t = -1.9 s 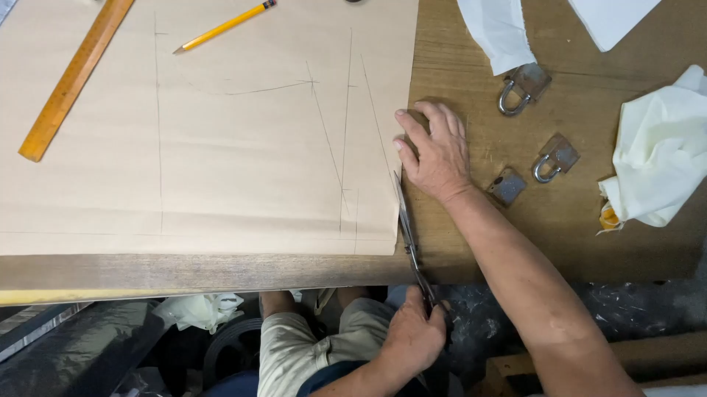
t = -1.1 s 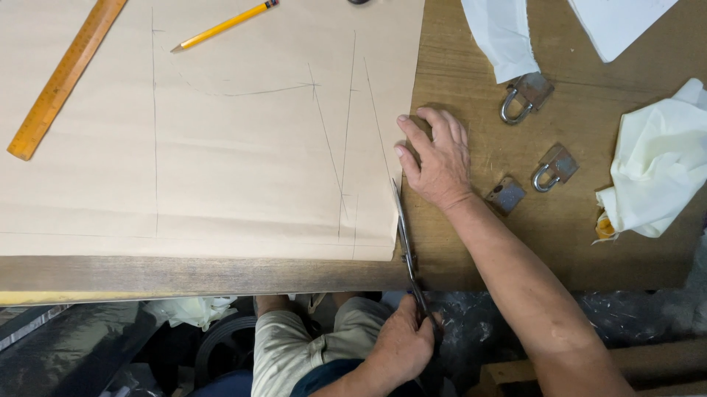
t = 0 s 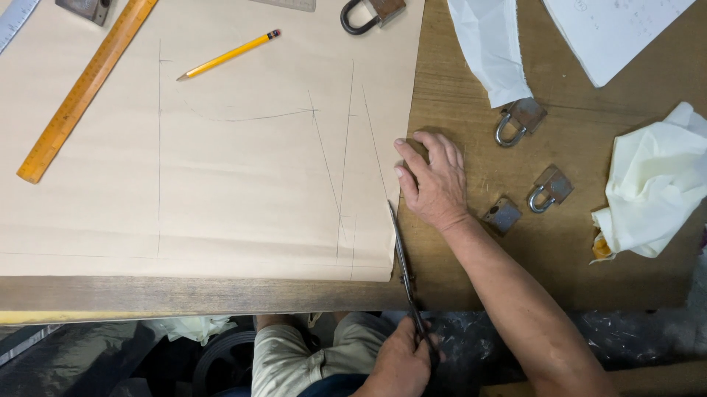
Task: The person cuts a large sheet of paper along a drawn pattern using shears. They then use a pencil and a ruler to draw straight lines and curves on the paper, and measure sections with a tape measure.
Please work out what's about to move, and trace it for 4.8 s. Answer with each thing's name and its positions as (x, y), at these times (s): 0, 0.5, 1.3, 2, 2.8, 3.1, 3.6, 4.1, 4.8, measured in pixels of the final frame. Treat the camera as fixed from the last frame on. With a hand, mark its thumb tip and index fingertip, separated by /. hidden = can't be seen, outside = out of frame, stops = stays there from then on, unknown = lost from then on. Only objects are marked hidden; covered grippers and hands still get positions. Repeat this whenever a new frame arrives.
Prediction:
metal shears with black handles: (407, 278) (404, 264) (403, 250) (402, 246) (400, 227) (399, 219) (395, 204) (392, 191) (390, 179)
left hand: (431, 335)/(434, 329) (428, 320)/(427, 318) (427, 301)/(424, 296) (429, 300)/(428, 297) (425, 283)/(427, 281) (423, 274)/(425, 269) (420, 255)/(423, 253) (416, 241)/(421, 243) (410, 229)/(417, 229)
right hand: (401, 168)/(399, 144) (404, 166)/(399, 144) (404, 167)/(409, 136) stops

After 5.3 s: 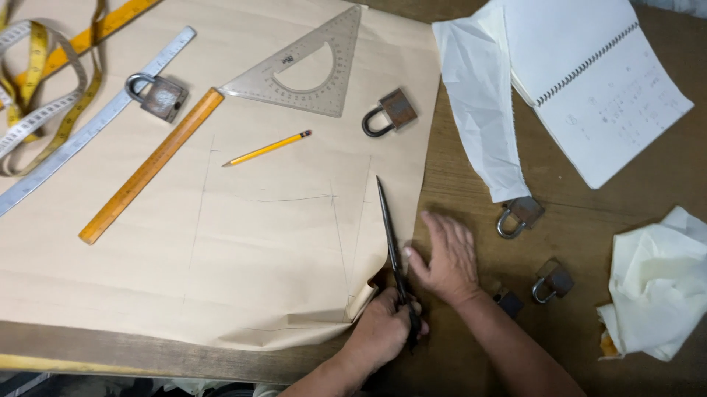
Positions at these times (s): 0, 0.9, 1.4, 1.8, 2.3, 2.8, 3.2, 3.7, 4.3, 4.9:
metal shears with black handles: (395, 259) (434, 200) (426, 189) (496, 258) (290, 204) (333, 178) (350, 183) (445, 264) (451, 264) (451, 264)
small beige paper offcut: hidden (402, 203) (402, 203) (402, 203) (402, 203) (408, 198) (427, 212) hidden hidden hidden
left hand: (413, 306)/(417, 310) (488, 199)/(488, 197) (402, 228)/(472, 173) (554, 322)/(552, 306) (241, 234)/(238, 236) (283, 176)/(279, 179) (306, 190)/(300, 186) (448, 306)/(422, 305) (215, 396)/(234, 375) (117, 379)/(137, 349)
right hand: (406, 248)/(424, 210) (404, 243)/(435, 194) (435, 252)/(437, 198) (406, 244)/(430, 202) (400, 220)/(426, 201) (416, 224)/(414, 210) (426, 244)/(428, 226) unknown

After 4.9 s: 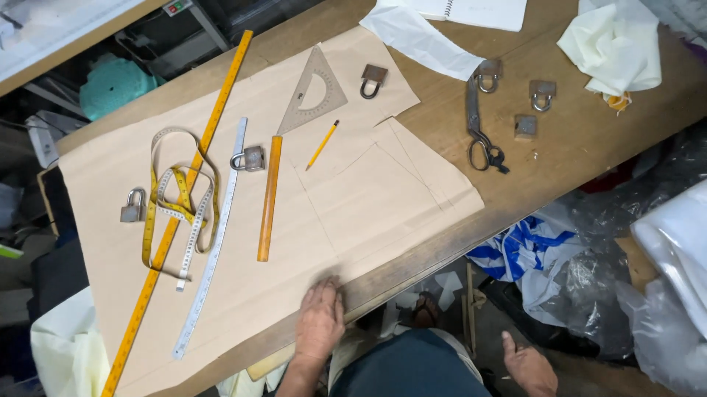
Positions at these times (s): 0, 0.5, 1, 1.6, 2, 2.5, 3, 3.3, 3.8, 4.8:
left hand: (338, 298)/(336, 279) (320, 300)/(321, 279) (343, 264)/(344, 243) (356, 191)/(359, 178) (390, 134)/(404, 118) (399, 132)/(412, 127) (383, 118)/(387, 112) (395, 116)/(383, 141) (382, 133)/(378, 136) (377, 135)/(372, 135)
right hand: (505, 333)/(510, 361) (482, 290)/(490, 291) (466, 170)/(477, 180) (450, 176)/(458, 174) (470, 208)/(473, 207) (475, 196)/(476, 196) (439, 174)/(441, 175) (440, 174)/(435, 168) (440, 190)/(431, 172) (444, 195)/(434, 179)

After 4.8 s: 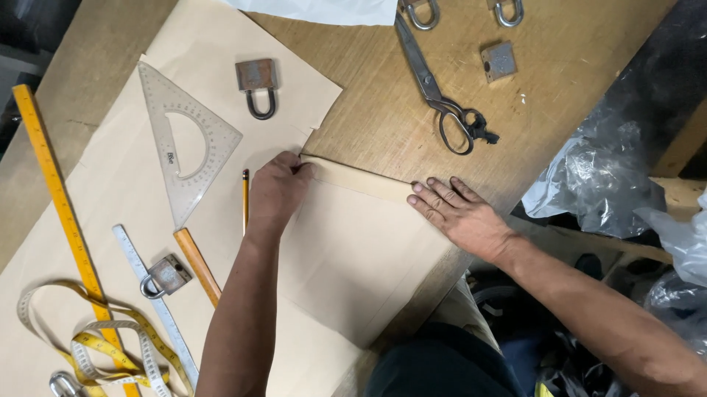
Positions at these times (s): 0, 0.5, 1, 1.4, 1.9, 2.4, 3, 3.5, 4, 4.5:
large beige pattern paper sheet: (199, 254) (191, 261) (197, 266) (199, 268) (195, 267) (206, 275) (220, 299) (205, 303) (199, 304) (199, 301)
left hand: (310, 171)/(302, 166) (313, 167)/(305, 166) (303, 167)/(298, 174) (307, 168)/(298, 176) (307, 169)/(299, 173) (309, 169)/(303, 170) (308, 167)/(307, 171) (309, 171)/(301, 167) (349, 166)/(315, 165) (312, 150)/(288, 160)
right hand: (433, 213)/(412, 198) (432, 212)/(410, 199) (439, 217)/(409, 199) (439, 215)/(409, 199) (433, 215)/(410, 199) (406, 199)/(414, 197) (419, 203)/(370, 187) (420, 203)/(358, 179) (419, 203)/(373, 182) (421, 202)/(347, 175)

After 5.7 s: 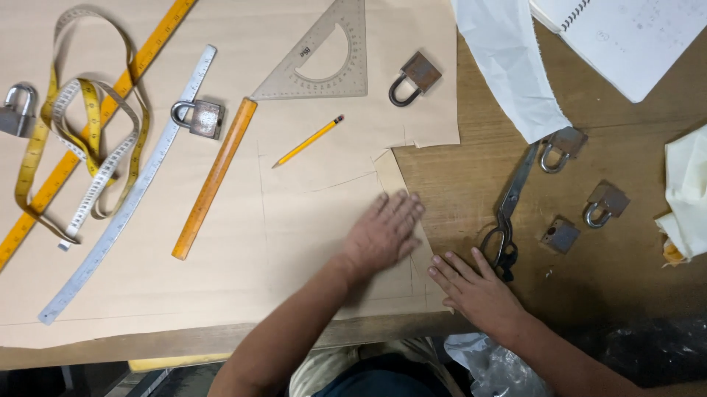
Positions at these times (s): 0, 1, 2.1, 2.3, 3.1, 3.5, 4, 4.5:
metal shears with black handles: (505, 215) (504, 217) (353, 279) (341, 285) (354, 283) (357, 281) (358, 281) (321, 256)
left hand: (423, 244)/(426, 206) (411, 258)/(421, 238) (324, 306)/(328, 311) (314, 302)/(320, 312) (314, 316)/(316, 316) (312, 310)/(319, 313) (312, 311)/(317, 317) (273, 277)/(282, 290)
right hand: (445, 302)/(431, 269) (468, 240)/(477, 244) (417, 280)/(422, 265) (425, 269)/(426, 257) (427, 260)/(433, 255) (428, 259)/(434, 255) (426, 260)/(433, 256) (422, 257)/(430, 255)

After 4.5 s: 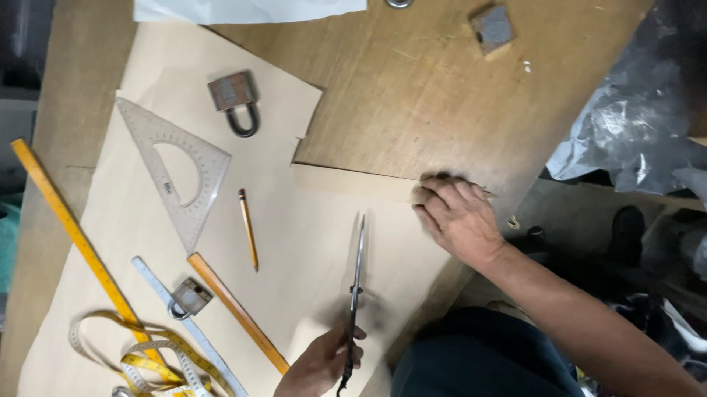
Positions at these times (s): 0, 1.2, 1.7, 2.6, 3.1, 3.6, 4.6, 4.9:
metal shears with black handles: (355, 292) (302, 264) (312, 287) (491, 92) (513, 87) stops
yellow pencil: (249, 229) (249, 229) (249, 229) (251, 223) (387, 218) (435, 178) (349, 167) (351, 166)
left hand: (345, 343)/(364, 339) (293, 320)/(304, 312) (317, 343)/(322, 333) (267, 255)/(257, 258) (375, 262)/(370, 257) (328, 205)/(320, 182) (306, 149)/(305, 148) (304, 148)/(304, 148)
right hand: (416, 205)/(420, 194) (328, 192)/(330, 175) (330, 195)/(333, 177) (484, 119)/(493, 93) (378, 245)/(366, 236) (428, 199)/(415, 202) (323, 158)/(312, 151) (322, 159)/(312, 152)

